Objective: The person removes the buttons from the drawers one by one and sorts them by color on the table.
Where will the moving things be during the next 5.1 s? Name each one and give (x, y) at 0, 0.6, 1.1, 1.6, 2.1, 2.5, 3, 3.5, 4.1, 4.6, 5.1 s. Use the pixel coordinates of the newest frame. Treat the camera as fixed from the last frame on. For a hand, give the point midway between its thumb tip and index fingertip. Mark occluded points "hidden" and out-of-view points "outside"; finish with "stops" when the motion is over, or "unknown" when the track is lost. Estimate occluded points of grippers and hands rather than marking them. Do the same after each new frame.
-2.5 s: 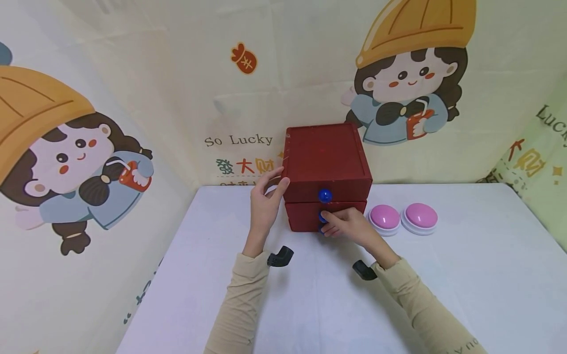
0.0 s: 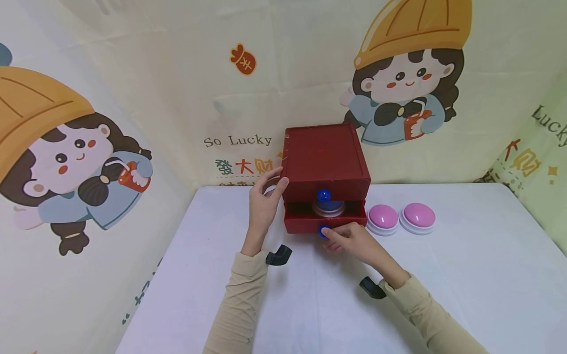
red drawer with blue knob: (325, 220) (325, 222) (326, 224) (326, 226) (326, 227) (327, 228) (327, 230) (328, 233) stops
right hand: (324, 242) (325, 246) (324, 248) (325, 252) (326, 254) (327, 257) (329, 262) (329, 267) (329, 270) stops

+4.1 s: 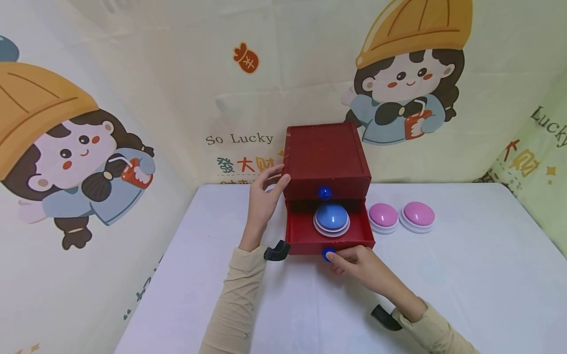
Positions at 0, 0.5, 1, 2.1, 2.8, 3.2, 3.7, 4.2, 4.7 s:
right hand: (329, 267) (329, 268) (329, 270) (330, 276) (331, 272) (331, 274) (330, 277) (338, 272) (346, 267)

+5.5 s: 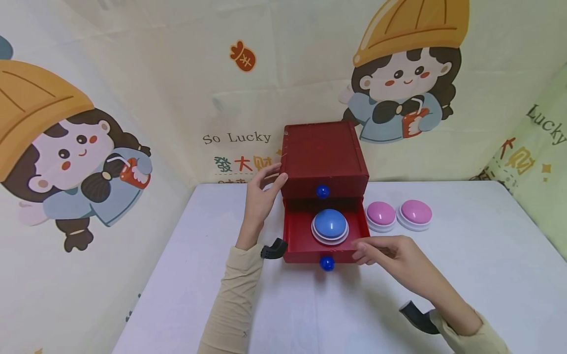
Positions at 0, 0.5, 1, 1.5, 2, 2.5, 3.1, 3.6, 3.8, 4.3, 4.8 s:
right hand: (357, 251) (358, 240) (357, 231) (350, 228) (343, 226) (336, 226) (331, 225) stops

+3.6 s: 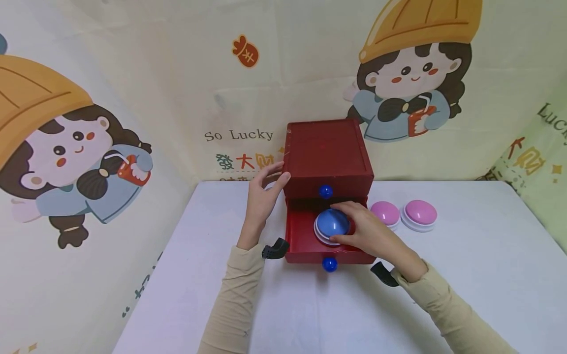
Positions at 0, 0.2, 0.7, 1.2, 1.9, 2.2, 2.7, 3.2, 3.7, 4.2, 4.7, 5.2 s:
blue button with white base: (332, 226) (333, 226) (332, 225) (332, 227) (332, 225) (331, 224) (333, 224) (336, 223) (342, 221) (349, 219) (356, 218) (364, 216)
right hand: (332, 225) (331, 225) (331, 226) (332, 227) (331, 227) (330, 226) (332, 226) (336, 225) (341, 224) (349, 223) (357, 221) (366, 219)

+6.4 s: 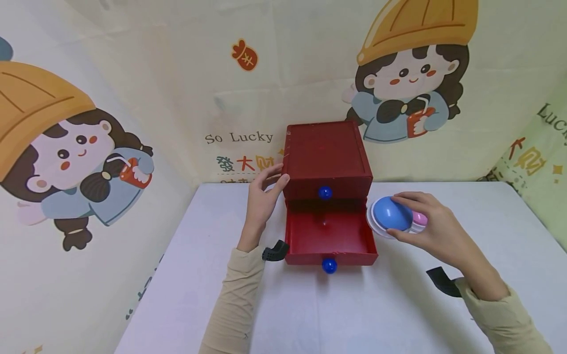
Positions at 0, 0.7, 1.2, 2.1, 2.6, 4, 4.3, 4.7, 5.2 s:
blue button with white base: (391, 216) (400, 222) (400, 230) (398, 243) (398, 248) stops
right hand: (393, 219) (402, 224) (402, 232) (398, 244) (397, 248) (398, 246) (398, 242) (394, 240) (391, 240)

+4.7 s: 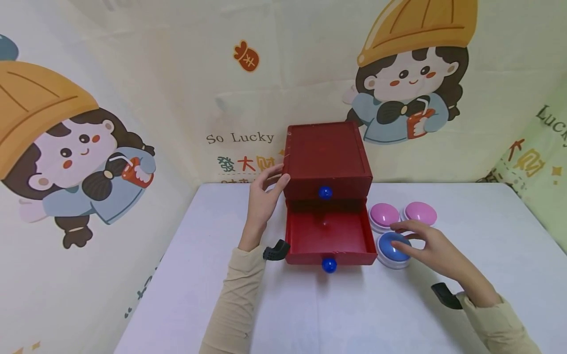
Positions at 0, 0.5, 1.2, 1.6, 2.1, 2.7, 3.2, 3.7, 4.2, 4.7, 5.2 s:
right hand: (393, 240) (390, 240) (387, 242) (381, 247) (375, 253) (363, 263) (355, 271) (344, 273) (335, 273) (330, 274) (328, 274)

